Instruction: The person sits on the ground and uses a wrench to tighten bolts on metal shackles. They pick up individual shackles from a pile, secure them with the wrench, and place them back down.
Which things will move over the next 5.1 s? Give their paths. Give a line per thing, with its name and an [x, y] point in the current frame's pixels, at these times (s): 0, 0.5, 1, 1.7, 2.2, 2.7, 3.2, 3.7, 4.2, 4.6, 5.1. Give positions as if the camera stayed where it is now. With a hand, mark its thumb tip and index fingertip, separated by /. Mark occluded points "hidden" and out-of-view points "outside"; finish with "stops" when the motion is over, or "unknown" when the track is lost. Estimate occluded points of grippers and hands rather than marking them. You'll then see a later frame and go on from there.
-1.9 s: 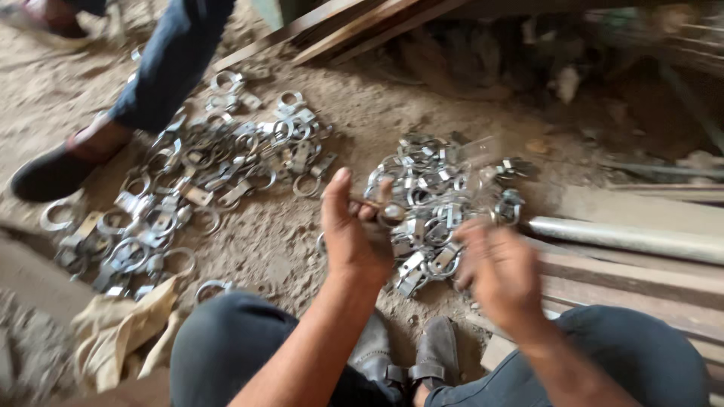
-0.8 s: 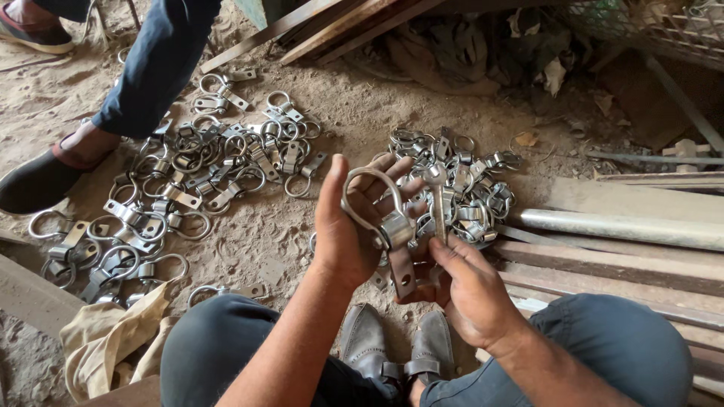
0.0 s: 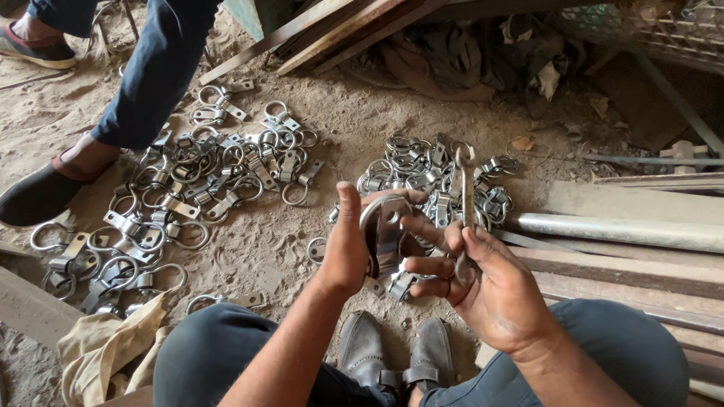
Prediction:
steel open-ended wrench: [467, 213] [479, 209] [615, 319] [477, 224] [464, 218] [480, 213] [434, 239] [398, 258] [420, 256] [414, 243] [489, 197]
steel shackle with flat tab: [387, 237] [386, 228] [364, 223] [364, 229] [376, 229] [376, 231] [358, 218] [358, 216] [359, 217] [358, 215] [381, 209]
left hand: [339, 184]/[418, 193] [371, 216]/[414, 205] [290, 166]/[374, 170] [287, 164]/[363, 166] [310, 161]/[378, 169] [339, 175]/[389, 177] [294, 171]/[366, 169] [292, 183]/[357, 175] [298, 189]/[351, 185] [301, 193]/[348, 186] [374, 178]/[385, 174]
right hand: [476, 228]/[455, 250] [472, 243]/[445, 256] [590, 318]/[549, 310] [452, 245]/[440, 262] [470, 233]/[453, 260] [498, 221]/[489, 251] [532, 270]/[502, 284] [408, 276]/[408, 280] [408, 267]/[408, 269] [418, 262]/[415, 256] [473, 222]/[456, 237]

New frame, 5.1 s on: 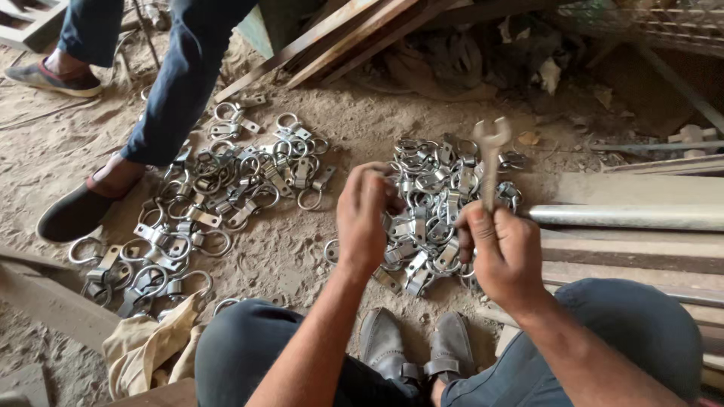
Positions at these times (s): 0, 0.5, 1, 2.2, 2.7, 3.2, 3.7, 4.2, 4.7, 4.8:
steel open-ended wrench: [489, 187] [524, 223] [438, 228] [421, 231] [418, 237] [413, 233] [415, 240] [415, 237] [451, 239] [466, 225]
steel shackle with flat tab: [387, 203] [377, 212] [367, 219] stops
left hand: [378, 173]/[390, 171] [346, 169]/[384, 162] [299, 160]/[360, 155] [319, 172]/[354, 157] [322, 183]/[355, 163] [320, 183]/[349, 162] [349, 191]/[372, 167] [351, 190]/[368, 163] [304, 162]/[347, 156] [312, 164]/[359, 159]
right hand: [474, 211]/[460, 227] [504, 238]/[481, 238] [447, 244]/[439, 234] [431, 253]/[430, 247] [433, 254]/[426, 251] [431, 255]/[423, 253] [431, 254]/[411, 253] [434, 254]/[425, 268] [450, 250]/[440, 259] [459, 241]/[438, 246]

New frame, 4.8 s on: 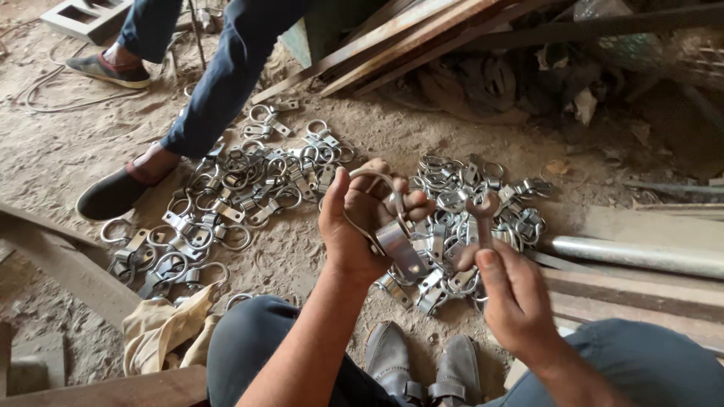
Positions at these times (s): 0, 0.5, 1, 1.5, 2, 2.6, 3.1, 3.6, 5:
steel open-ended wrench: [485, 243] [504, 228] [486, 227] [493, 242] [484, 225] [481, 227] [456, 256] [496, 229] [439, 257]
steel shackle with flat tab: [388, 228] [398, 224] [392, 229] [395, 230] [394, 228] [404, 238] [407, 252] [404, 235] [394, 236]
left hand: [338, 171]/[384, 170] [368, 197]/[426, 193] [353, 183]/[404, 185] [343, 172]/[396, 178] [329, 181]/[412, 186] [375, 197]/[427, 199] [353, 190]/[428, 200] [402, 218]/[437, 207] [360, 186]/[388, 174]
right hand: [477, 258]/[455, 262] [515, 237]/[495, 261] [492, 246]/[467, 264] [475, 256]/[459, 263] [483, 239]/[448, 253] [482, 244]/[449, 254] [465, 253]/[452, 278] [499, 234]/[483, 255] [441, 267]/[426, 248]

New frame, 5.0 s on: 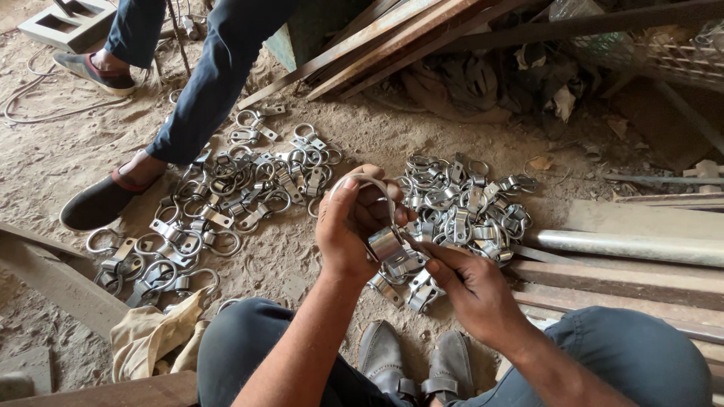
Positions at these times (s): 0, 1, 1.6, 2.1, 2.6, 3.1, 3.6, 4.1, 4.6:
steel open-ended wrench: [428, 253] [442, 248] [474, 229] [465, 234] [465, 258] [463, 239] [532, 223] [634, 260] [447, 227]
steel shackle with flat tab: [382, 233] [380, 227] [390, 218] [386, 227] [372, 224] [392, 235] [388, 230] [382, 227] [385, 239]
left hand: [348, 185]/[376, 172] [320, 173]/[375, 172] [389, 198]/[410, 186] [346, 179]/[396, 177] [320, 174]/[370, 171] [344, 182]/[396, 185] [392, 204]/[399, 188] [329, 179]/[378, 177] [334, 182]/[389, 184]
right hand: [429, 263]/[416, 245] [443, 256]/[424, 258] [489, 227]/[473, 246] [468, 240]/[453, 249] [461, 265]/[447, 264] [469, 231]/[445, 244] [531, 232]/[509, 240] [592, 277]/[542, 274] [440, 235]/[420, 238]

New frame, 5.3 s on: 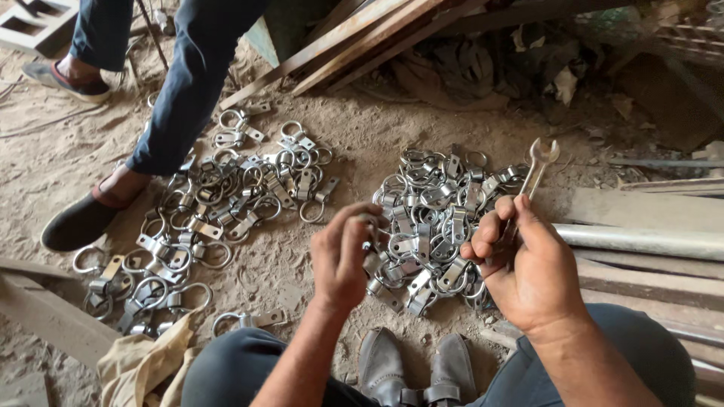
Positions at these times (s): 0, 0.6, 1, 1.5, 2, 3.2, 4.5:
steel open-ended wrench: [524, 198] [622, 205] [607, 198] [589, 197] [586, 195] [594, 200] [574, 218]
steel shackle with flat tab: [373, 240] [420, 270] [416, 312] [406, 317] [417, 314] [417, 297] hidden
left hand: [359, 219]/[382, 212] [384, 223]/[415, 227] [360, 287]/[392, 287] [352, 307]/[376, 309] [360, 305]/[392, 303] [389, 272]/[403, 269] [296, 210]/[292, 210]
right hand: [526, 199]/[508, 216] [628, 192]/[616, 210] [613, 188]/[595, 207] [595, 192]/[576, 211] [594, 195]/[579, 216] [602, 198]/[587, 219] [582, 207]/[571, 229]

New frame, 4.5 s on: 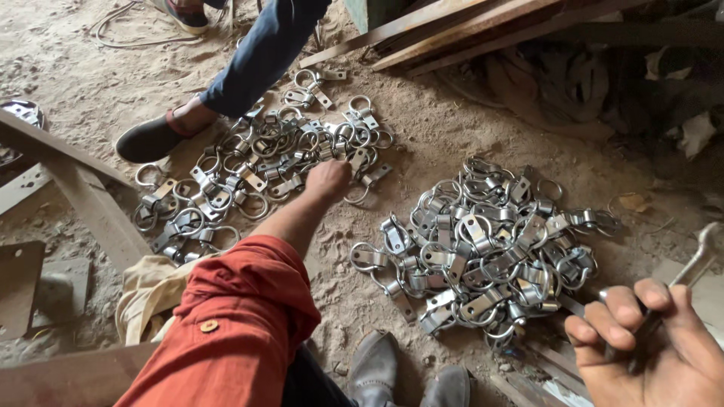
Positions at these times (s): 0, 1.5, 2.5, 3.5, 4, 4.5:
steel open-ended wrench: [670, 294] [516, 288] [524, 383] [461, 304] [453, 301] [471, 305]
steel shackle with flat tab: [339, 162] [366, 146] [409, 250] [405, 268] [400, 263] [390, 255]
left hand: [346, 183]/[343, 183] [366, 128]/[368, 132] [372, 173]/[415, 191] [397, 214]/[417, 227] [369, 183]/[390, 204] [385, 187]/[405, 204]
right hand: [686, 284]/[661, 306] [510, 285]/[485, 273] [503, 364]/[488, 350] [472, 338]/[462, 303] [465, 339]/[464, 315] [469, 322]/[454, 323]

